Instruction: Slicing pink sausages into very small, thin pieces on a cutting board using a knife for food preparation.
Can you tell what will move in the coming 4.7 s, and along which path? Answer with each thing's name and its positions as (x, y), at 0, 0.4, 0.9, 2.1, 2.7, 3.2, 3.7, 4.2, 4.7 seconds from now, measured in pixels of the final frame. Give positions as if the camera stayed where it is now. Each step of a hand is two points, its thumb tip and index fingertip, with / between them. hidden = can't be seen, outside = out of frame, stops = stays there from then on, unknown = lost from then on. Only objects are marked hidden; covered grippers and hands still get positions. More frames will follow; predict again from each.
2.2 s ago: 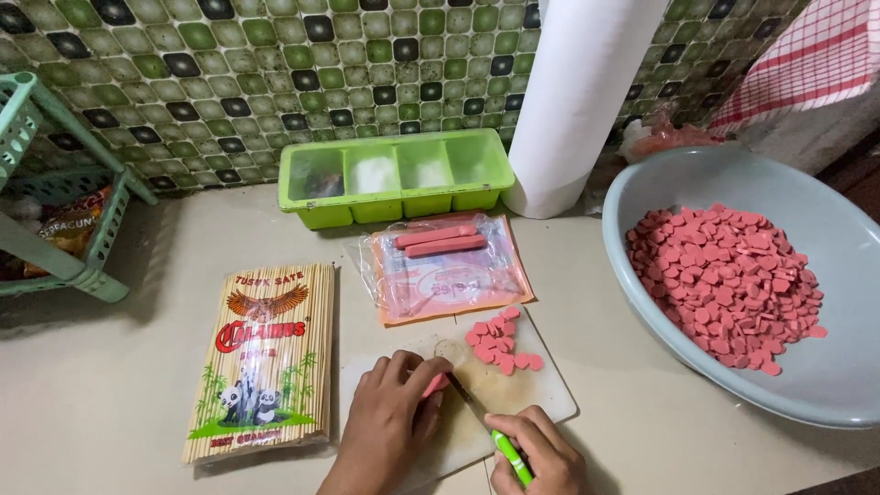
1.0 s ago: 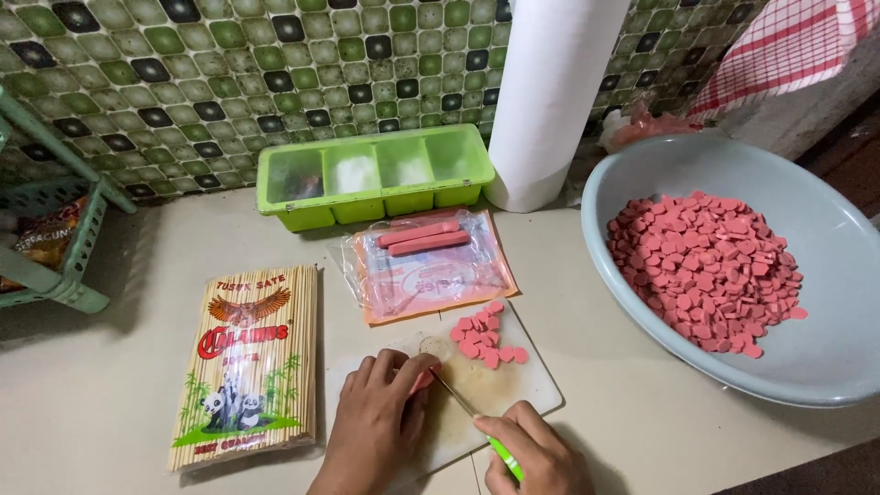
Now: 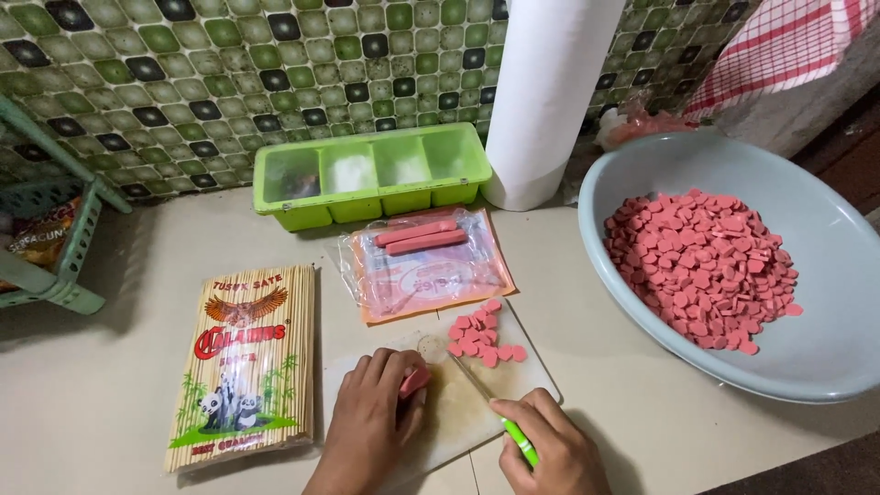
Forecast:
green-handled knife: (495, 404) (482, 425) (473, 430) (467, 429) (467, 424) (470, 425) (466, 421) (468, 421) (484, 415)
right hand: (516, 439)/(495, 406) (516, 463)/(480, 421) (509, 478)/(472, 428) (499, 470)/(466, 427) (491, 467)/(465, 424) (491, 464)/(467, 424) (486, 464)/(463, 422) (487, 460)/(467, 422) (507, 459)/(483, 418)

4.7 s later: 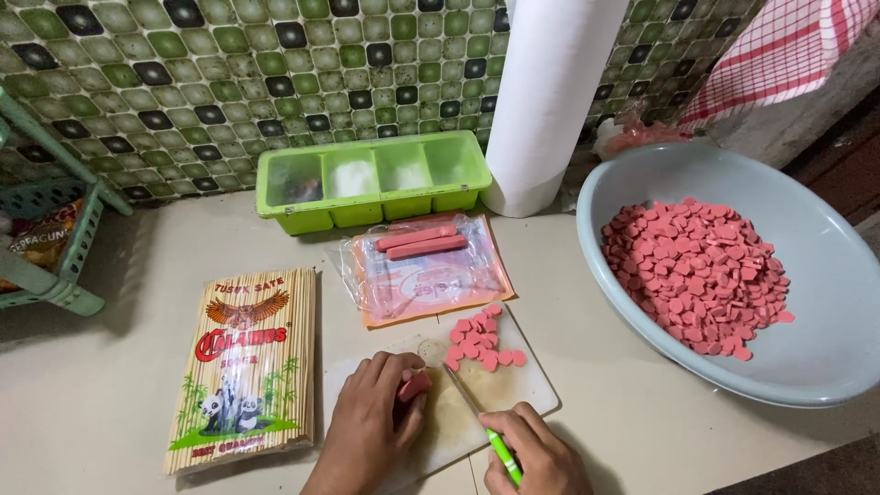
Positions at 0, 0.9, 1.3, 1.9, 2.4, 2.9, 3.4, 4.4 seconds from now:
green-handled knife: (484, 419) (471, 426) (468, 430) stops
right hand: (507, 462)/(483, 422) (497, 474)/(471, 428) (489, 475)/(467, 433) stops

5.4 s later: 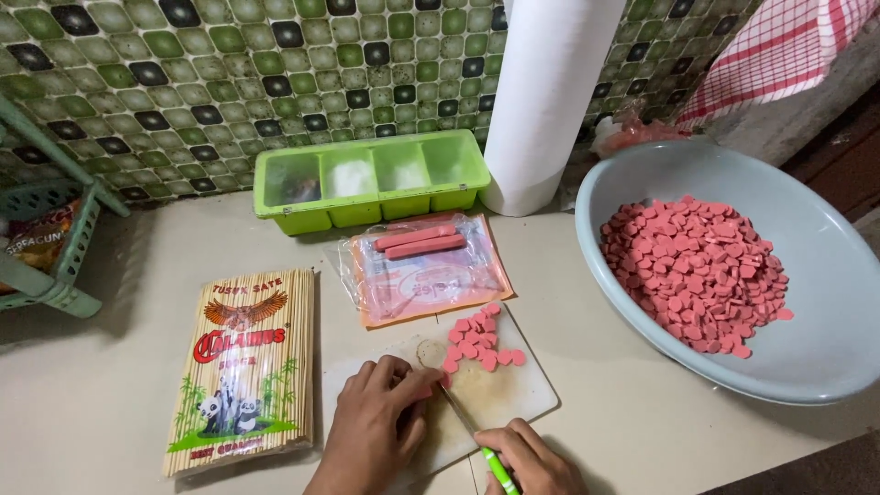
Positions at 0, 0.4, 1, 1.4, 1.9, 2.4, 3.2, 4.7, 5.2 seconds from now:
green-handled knife: (477, 436) (483, 428) (505, 420) (478, 433) (469, 435) (467, 437) (465, 435) (466, 436) (478, 424)
left hand: (419, 415)/(441, 376) (423, 404)/(425, 374) (421, 403)/(424, 378) (427, 395)/(428, 382) (426, 396)/(423, 383) (423, 398)/(424, 382) (424, 395)/(424, 382) (425, 394)/(429, 368) (422, 400)/(423, 379)
right hand: (506, 477)/(477, 442) (510, 478)/(481, 430) (534, 467)/(506, 424) (505, 477)/(477, 440) (494, 481)/(467, 440) (489, 485)/(465, 443) (489, 484)/(464, 442) (488, 483)/(464, 441) (504, 472)/(479, 426)

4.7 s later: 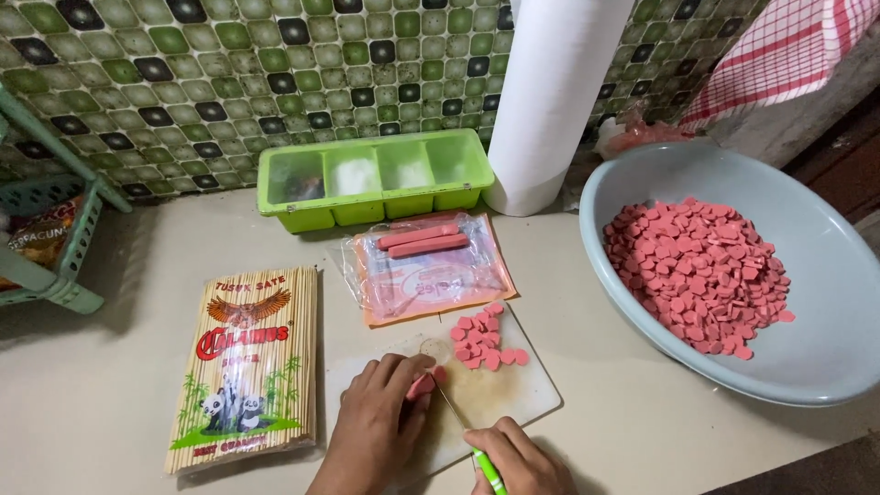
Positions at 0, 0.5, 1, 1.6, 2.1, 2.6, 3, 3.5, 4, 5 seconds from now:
green-handled knife: (469, 435) (481, 423) (481, 425) (470, 432) (469, 433) (466, 433) (464, 434) (466, 432) (471, 431) (494, 407)
right hand: (490, 482)/(467, 440) (506, 471)/(481, 425) (510, 475)/(482, 427) (495, 479)/(469, 436) (491, 483)/(468, 436) (491, 484)/(467, 435) (489, 484)/(464, 437) (491, 484)/(466, 435) (496, 479)/(471, 434) (525, 430)/(496, 402)

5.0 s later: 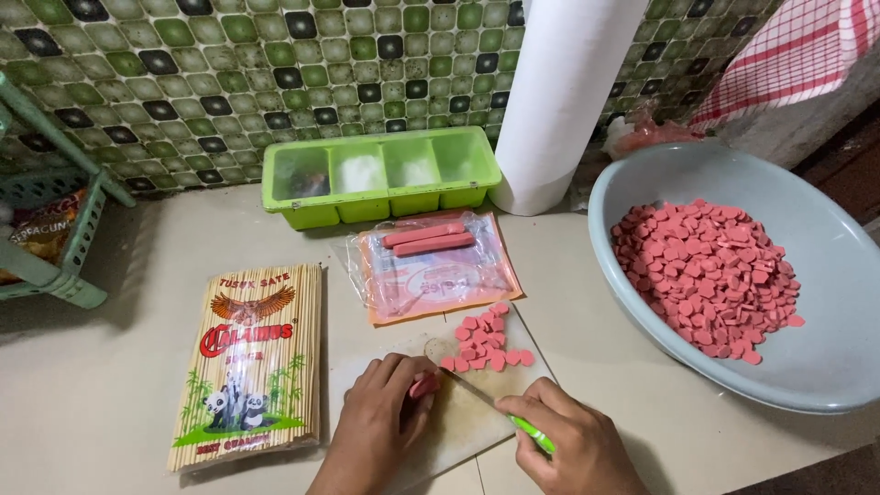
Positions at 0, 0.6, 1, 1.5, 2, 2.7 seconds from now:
green-handled knife: (499, 408) (501, 405) (506, 398) (486, 422) (480, 427) (477, 430)
right hand: (530, 432)/(502, 404) (529, 429)/(504, 401) (528, 430)/(508, 398) (513, 465)/(486, 422) (511, 477)/(481, 428) (515, 479)/(476, 432)

